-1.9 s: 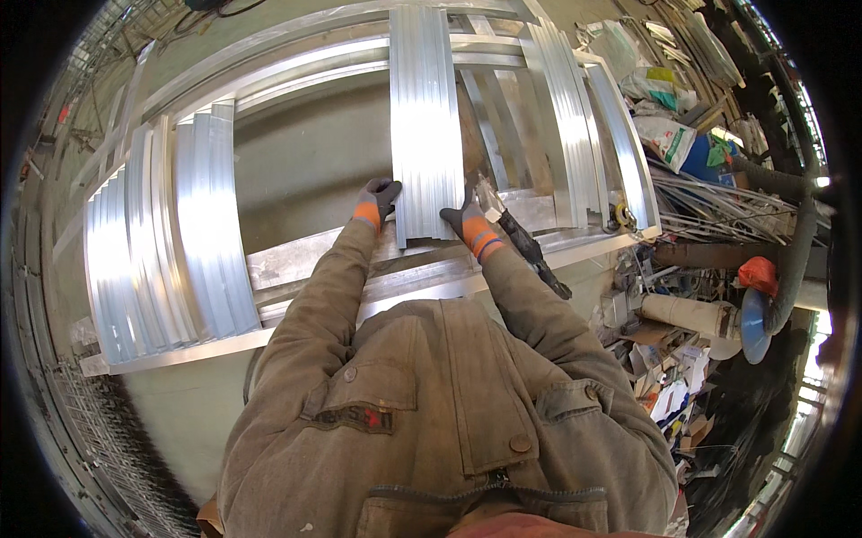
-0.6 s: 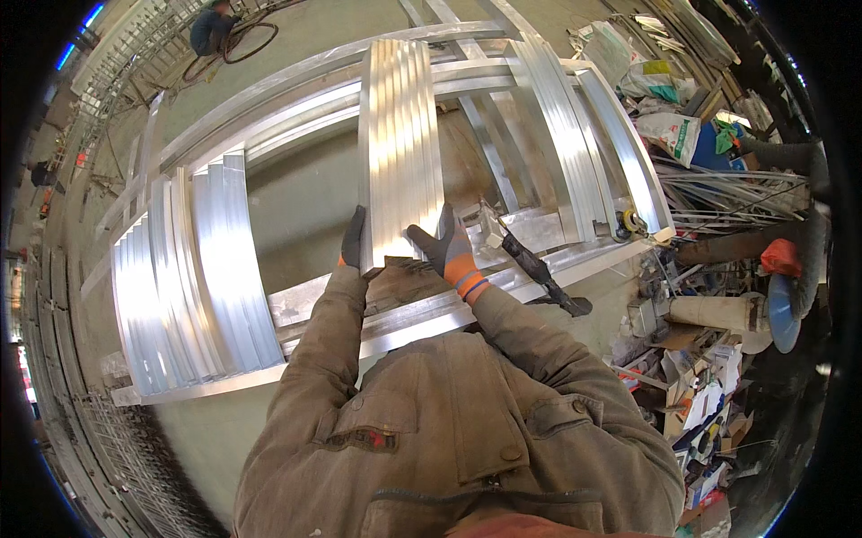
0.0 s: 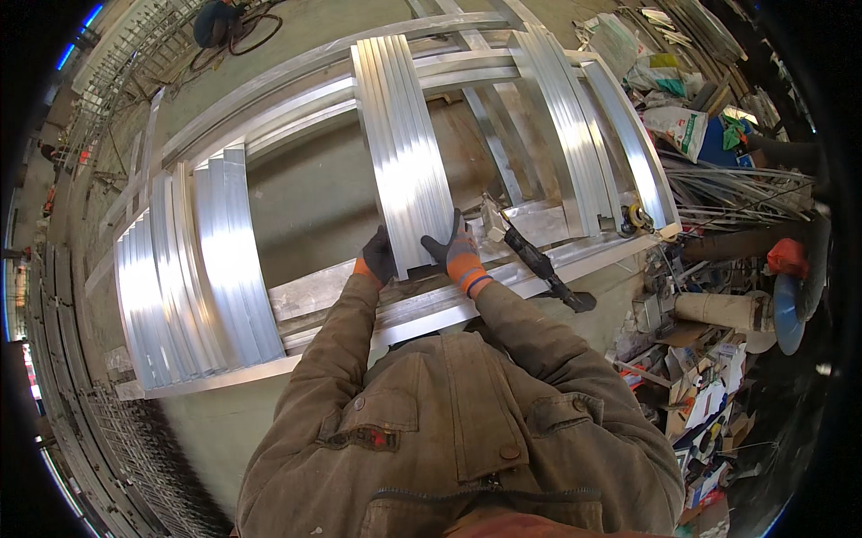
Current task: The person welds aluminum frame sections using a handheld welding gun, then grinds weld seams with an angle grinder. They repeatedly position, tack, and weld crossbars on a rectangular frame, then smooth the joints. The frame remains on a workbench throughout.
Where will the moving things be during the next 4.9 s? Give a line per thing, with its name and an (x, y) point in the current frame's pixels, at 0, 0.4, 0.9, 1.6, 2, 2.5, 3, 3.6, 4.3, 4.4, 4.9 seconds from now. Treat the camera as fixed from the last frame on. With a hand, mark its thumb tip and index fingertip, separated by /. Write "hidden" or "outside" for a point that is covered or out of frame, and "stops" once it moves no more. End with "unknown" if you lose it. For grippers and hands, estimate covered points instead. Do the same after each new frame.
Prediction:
bundle of aluminum bars: (419, 151) (417, 150) (419, 150) (436, 142) (478, 145) (619, 222) (623, 240) (656, 230) (679, 208) (677, 205) (675, 200)
yellow and black disc sander: (638, 218) (638, 218) (638, 218) (638, 218) (638, 218) (633, 216) (618, 213) (695, 295) (709, 257) (711, 249) (709, 228)
left hand: (382, 227)/(399, 219) (382, 226)/(387, 220) (410, 225)/(385, 218) (446, 188)/(399, 170) (497, 198)/(454, 167) (572, 316)/(571, 276) (576, 338)/(570, 297) (615, 295)/(610, 252) (664, 265)/(655, 233) stops
right hand: (424, 240)/(459, 211) (422, 251)/(450, 214) (425, 250)/(447, 220) (442, 257)/(472, 234) (472, 299)/(490, 266) (631, 226)/(645, 207) (620, 218)/(622, 199) (688, 295)/(702, 293) (705, 259)/(715, 257) (709, 252)/(715, 248) (709, 231)/(712, 224)

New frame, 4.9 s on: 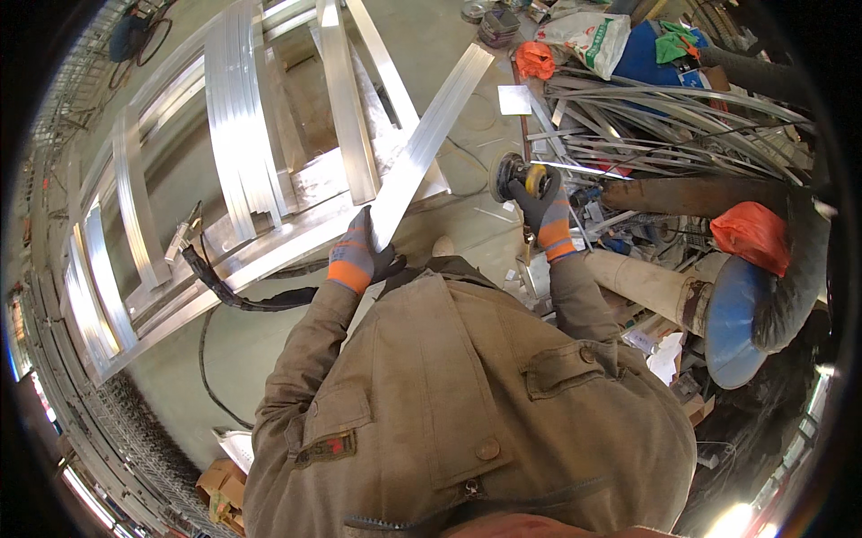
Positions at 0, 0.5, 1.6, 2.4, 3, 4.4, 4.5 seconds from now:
yellow and black disc sander: (520, 179) (528, 145) (537, 107) (525, 90) (475, 72) (460, 74) (485, 50)
bundle of aluminum bars: (345, 101) (345, 101) (326, 83) (341, 89) stops
left hand: (388, 246)/(367, 205) (414, 228)/(375, 176) (357, 168)/(314, 164) (427, 170)/(391, 141) (427, 175)/(401, 160) stops
right hand: (514, 185)/(536, 170) (523, 153)/(542, 137) (535, 107)/(549, 96) (519, 95)/(524, 69) (473, 71)/(471, 51) (455, 81)/(456, 59) (477, 46)/(481, 26)

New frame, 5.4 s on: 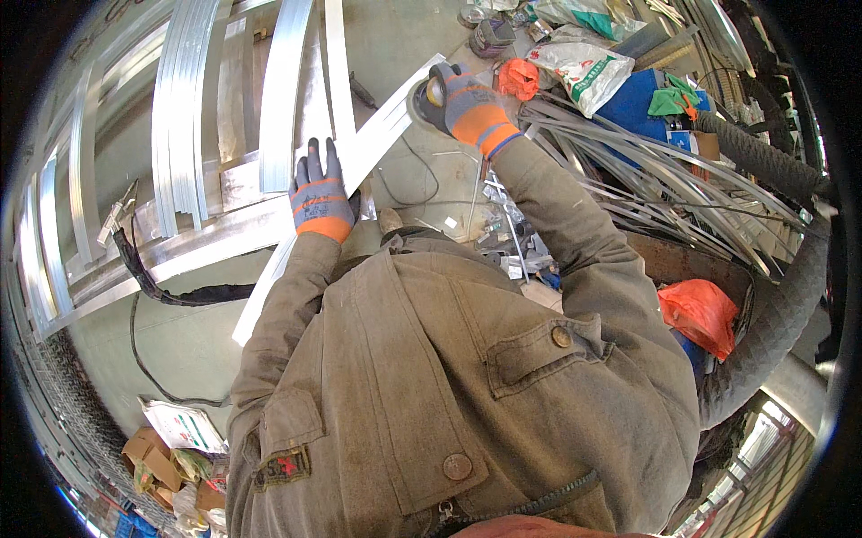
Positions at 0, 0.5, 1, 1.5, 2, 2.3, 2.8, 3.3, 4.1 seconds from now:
yellow and black disc sander: (432, 98) (465, 94) (455, 103) (446, 97) (451, 84) (412, 119) (500, 78) (457, 75) (452, 78)
left hand: (349, 191)/(327, 141) (350, 193)/(356, 152) (351, 193)/(358, 151) (350, 191)/(360, 151) (348, 195)/(358, 151) (347, 194)/(355, 147) (358, 191)/(333, 134) (359, 184)/(347, 144) (360, 187)/(352, 152)
right hand: (431, 97)/(443, 71) (452, 98)/(474, 76) (445, 111)/(464, 82) (441, 105)/(457, 77) (444, 85)/(461, 64) (423, 124)/(426, 99) (490, 73)/(518, 52) (470, 66)/(471, 46) (448, 74)/(457, 49)

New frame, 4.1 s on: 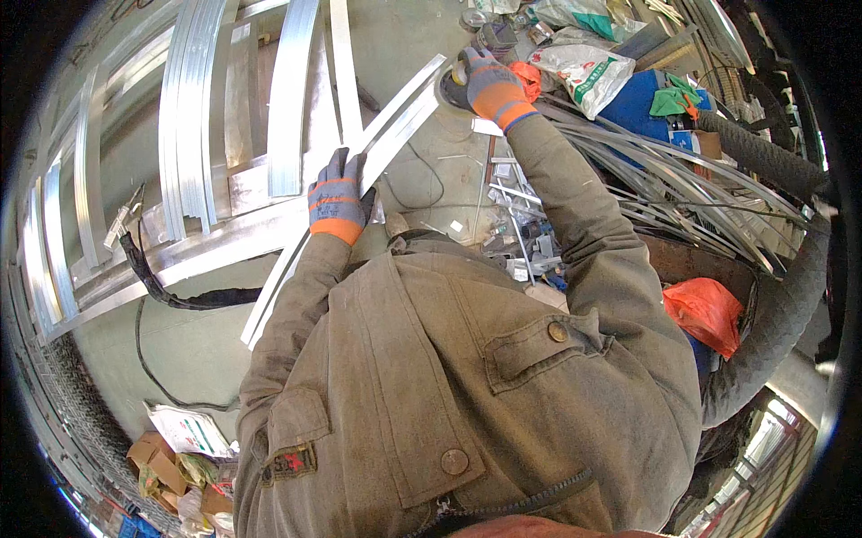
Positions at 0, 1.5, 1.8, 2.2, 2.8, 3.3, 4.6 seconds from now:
bundle of aluminum bars: (362, 161) (362, 159) (362, 159) (361, 160) (362, 161) (360, 160) (333, 159)
yellow and black disc sander: (458, 82) (468, 62) (413, 92) (421, 75) (403, 115) (414, 112) (452, 96)
left hand: (370, 191)/(361, 156) (369, 191)/(361, 157) (370, 192)/(361, 157) (368, 189)/(344, 148) (365, 189)/(344, 151) (365, 190)/(344, 152) (310, 200)/(295, 184)
right hand: (454, 79)/(463, 53) (456, 62)/(469, 39) (408, 91)/(417, 67) (425, 71)/(425, 50) (406, 119)/(409, 91) (423, 112)/(419, 84) (441, 99)/(461, 77)

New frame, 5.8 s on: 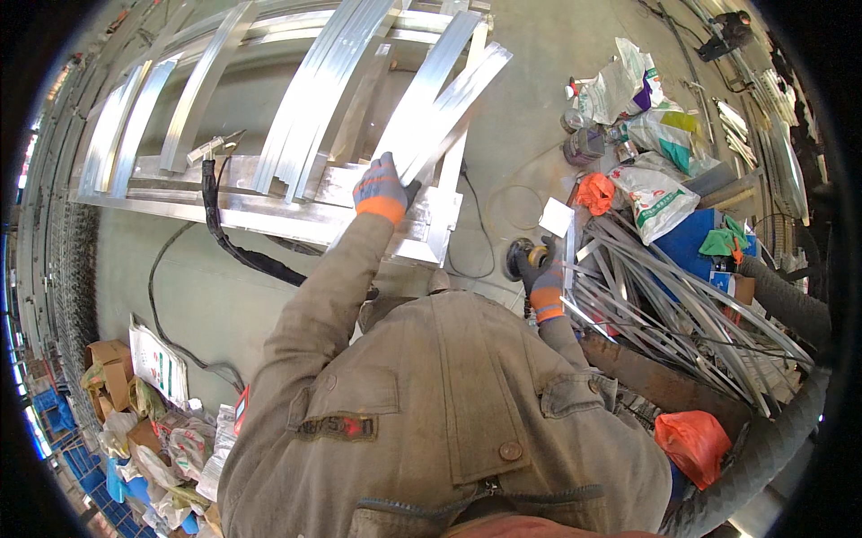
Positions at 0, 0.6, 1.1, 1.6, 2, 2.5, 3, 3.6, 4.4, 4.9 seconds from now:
bundle of aluminum bars: (431, 134) (411, 167) (404, 171) (415, 155) (411, 153) (398, 138) (421, 136) (422, 117) (381, 90) (370, 94)
yellow and black disc sander: (528, 257) (521, 260) (491, 242) (460, 257) (434, 254) (432, 259) (437, 259) stops
bundle of aluminum bars: (296, 91) (296, 91) (296, 91) (296, 91) (296, 91) (296, 91) (296, 91) (296, 91) (296, 91) (245, 97)
left hand: (417, 185)/(389, 160) (340, 259)/(308, 233) (332, 285)/(301, 268) (360, 273)/(334, 240) (351, 261)/(327, 228) (310, 214)/(339, 217) (335, 211)/(363, 214) (378, 208)/(358, 180) (358, 173)/(344, 158) (290, 189)/(258, 163)
right hand: (519, 254)/(543, 237) (513, 257)/(536, 238) (482, 244)/(503, 217) (450, 261)/(476, 230) (425, 258)/(456, 229) (424, 263)/(453, 238) (429, 262)/(454, 236) (436, 259)/(448, 232) (433, 263)/(454, 232) (431, 257)/(459, 231)

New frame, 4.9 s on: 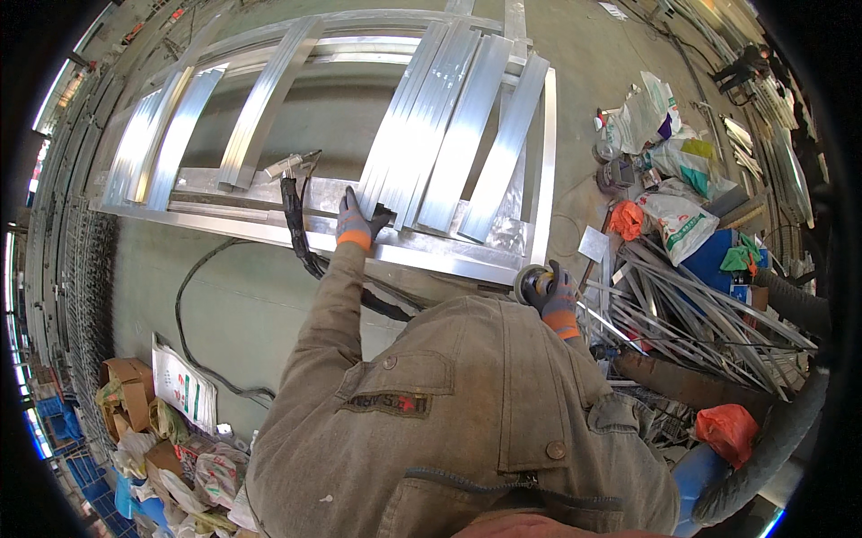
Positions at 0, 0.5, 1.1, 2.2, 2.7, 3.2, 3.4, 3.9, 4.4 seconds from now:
yellow and black disc sander: (536, 284) (530, 284) (530, 283) (505, 279) (475, 269) (485, 272) (486, 274) (496, 276) (494, 275)
bundle of aluminum bars: (396, 118) (399, 119) (380, 112) (393, 115) (419, 118) stops
left hand: (386, 217)/(349, 187) (383, 210)/(351, 199) (335, 181)/(342, 197) (362, 197)/(369, 204) (371, 217)/(365, 196) (225, 183)/(240, 177) (222, 193)/(238, 178) (242, 172)/(240, 166) (242, 173)/(213, 159)
right hand: (529, 285)/(552, 262) (524, 288)/(543, 260) (522, 284)/(547, 262) (498, 279)/(523, 255) (468, 264)/(500, 252) (477, 265)/(509, 253) (481, 266)/(513, 254) (490, 267)/(520, 257) (504, 274)/(521, 253)

